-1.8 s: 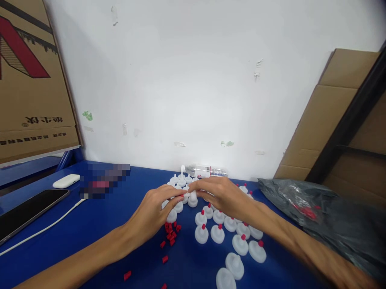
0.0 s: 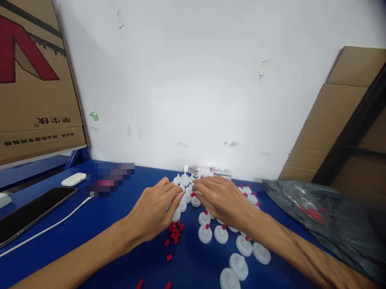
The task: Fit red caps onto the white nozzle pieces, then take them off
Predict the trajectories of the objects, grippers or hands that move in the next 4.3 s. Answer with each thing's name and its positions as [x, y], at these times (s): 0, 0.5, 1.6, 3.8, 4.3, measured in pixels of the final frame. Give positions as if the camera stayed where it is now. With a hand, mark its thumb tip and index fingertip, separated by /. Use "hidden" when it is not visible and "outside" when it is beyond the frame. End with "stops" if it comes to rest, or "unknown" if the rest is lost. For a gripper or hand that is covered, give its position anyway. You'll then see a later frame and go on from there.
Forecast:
white nozzle piece: [176, 215] [176, 215] [176, 215] [181, 195] [200, 210]
small red cap: hidden hidden [142, 230] hidden [171, 208]
left hand: [181, 195]/[181, 201] [179, 196]/[172, 209] [151, 221]/[130, 224] unknown
right hand: [198, 193]/[194, 193] [202, 192]/[205, 192] [195, 197]/[193, 197] [192, 196]/[178, 189] [203, 210]/[203, 201]

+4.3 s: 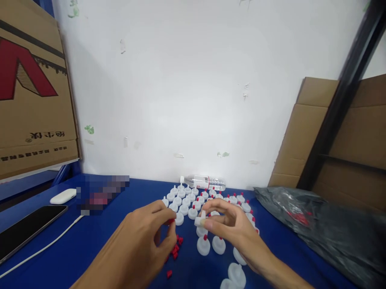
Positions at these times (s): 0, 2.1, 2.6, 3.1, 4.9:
white nozzle piece: [200, 221] [147, 248] stops
white nozzle piece: [179, 218] [179, 218] [179, 219] [200, 231] [201, 242]
small red cap: [172, 221] [145, 239] stops
right hand: [202, 221]/[202, 212] [205, 244]/[192, 236] [183, 227]/[177, 224] [195, 239]/[194, 231] [214, 254]/[208, 267]

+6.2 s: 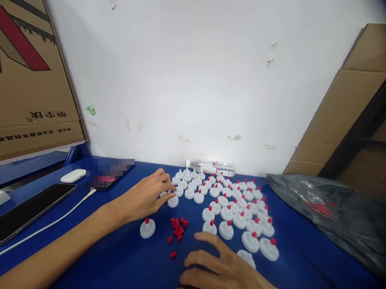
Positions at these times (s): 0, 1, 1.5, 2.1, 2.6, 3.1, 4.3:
white nozzle piece: [173, 201] [183, 215] [199, 236] [204, 239] [208, 239] [206, 237] [148, 191]
left hand: [175, 194]/[177, 194] [197, 228]/[196, 200] [214, 257]/[206, 218] [218, 258]/[221, 217] [216, 260]/[209, 226] [203, 232]/[214, 216] [160, 177]/[159, 183]
right hand: [181, 280]/outside [215, 227]/[210, 230] [213, 240]/[212, 242] [217, 233]/[217, 249] [221, 235]/[223, 256] [215, 234]/[218, 251] [217, 237]/[204, 234]

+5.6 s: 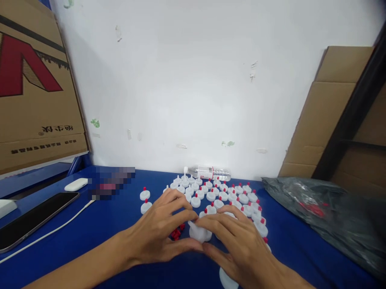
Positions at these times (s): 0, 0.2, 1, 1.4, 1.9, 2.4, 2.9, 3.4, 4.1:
white nozzle piece: [198, 231] [202, 228] [207, 225] [204, 224] [204, 226] [203, 227] [160, 185] hidden hidden
white nozzle piece: [168, 191] [168, 191] [168, 191] [168, 191] [168, 191] [168, 191] [168, 191] [168, 193] [194, 210]
small red cap: hidden hidden [184, 209] [191, 219] [191, 221] [192, 221] hidden hidden hidden
left hand: [203, 246]/[197, 222] [186, 230]/[177, 231] [190, 216]/[186, 210] [192, 223]/[195, 218] [194, 224]/[187, 233] [195, 224]/[187, 237] [159, 180]/[157, 186] [168, 189]/[172, 191] [190, 210]/[192, 209]
right hand: [202, 240]/[197, 227] [203, 233]/[199, 221] [211, 231]/[201, 220] [207, 228]/[199, 217] [209, 231]/[198, 218] [205, 231]/[196, 219] [211, 222]/[195, 209] [212, 229]/[197, 219] [204, 232]/[201, 205]

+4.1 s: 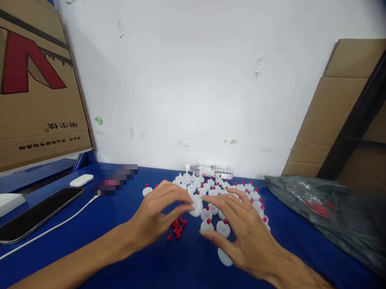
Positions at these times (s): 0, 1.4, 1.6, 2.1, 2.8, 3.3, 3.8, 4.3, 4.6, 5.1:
white nozzle piece: [195, 206] [208, 213] [207, 216] [206, 219] [197, 210] [167, 205] hidden hidden hidden hidden
white nozzle piece: [226, 255] [226, 255] [226, 255] [226, 255] [226, 255] [213, 255] [210, 246] [218, 204] [219, 205] [213, 217]
left hand: [192, 207]/[194, 206] [191, 209]/[200, 208] [190, 209]/[200, 204] [192, 213]/[194, 218] [190, 204]/[195, 204] [169, 195]/[171, 198] [187, 228]/[185, 227] [188, 222]/[189, 224] [191, 209]/[201, 206] [200, 218]/[201, 215]
right hand: [205, 228]/[203, 202] [209, 219]/[208, 209] [207, 225]/[206, 213] [209, 228]/[204, 208] [206, 223]/[202, 208] [205, 243]/[218, 255] [204, 258]/[210, 248] [216, 209]/[214, 196] [216, 211]/[213, 194] [208, 227]/[207, 205]

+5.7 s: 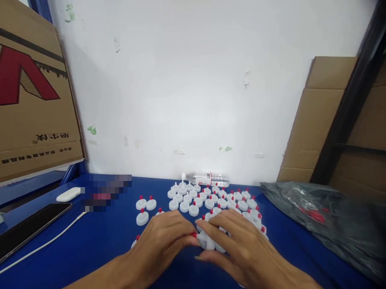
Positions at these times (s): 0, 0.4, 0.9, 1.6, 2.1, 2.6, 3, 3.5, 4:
white nozzle piece: [207, 240] [208, 248] [208, 255] [203, 266] stops
white nozzle piece: [239, 275] [239, 275] [239, 275] [211, 217] [212, 218] [209, 223] [205, 233] [204, 236] [204, 253]
small red cap: [194, 234] [195, 242] [199, 247] [204, 255] [204, 255] [204, 255] [204, 255] [204, 255] hidden
small red cap: hidden hidden hidden hidden hidden hidden hidden [192, 229] [192, 246]
left hand: [201, 244]/[198, 243] [198, 249]/[194, 261] [197, 250]/[205, 252] [173, 228]/[174, 234] [173, 229]/[173, 236] [187, 223]/[190, 222] [191, 232]/[200, 230] [193, 233]/[198, 230] [189, 245]/[187, 268]
right hand: [202, 257]/[198, 226] [200, 269]/[195, 232] [224, 219]/[230, 229] [217, 220]/[217, 221] [216, 223]/[207, 217] [210, 229]/[200, 208] [208, 242]/[199, 226] [208, 249]/[201, 227] [209, 263]/[202, 244]

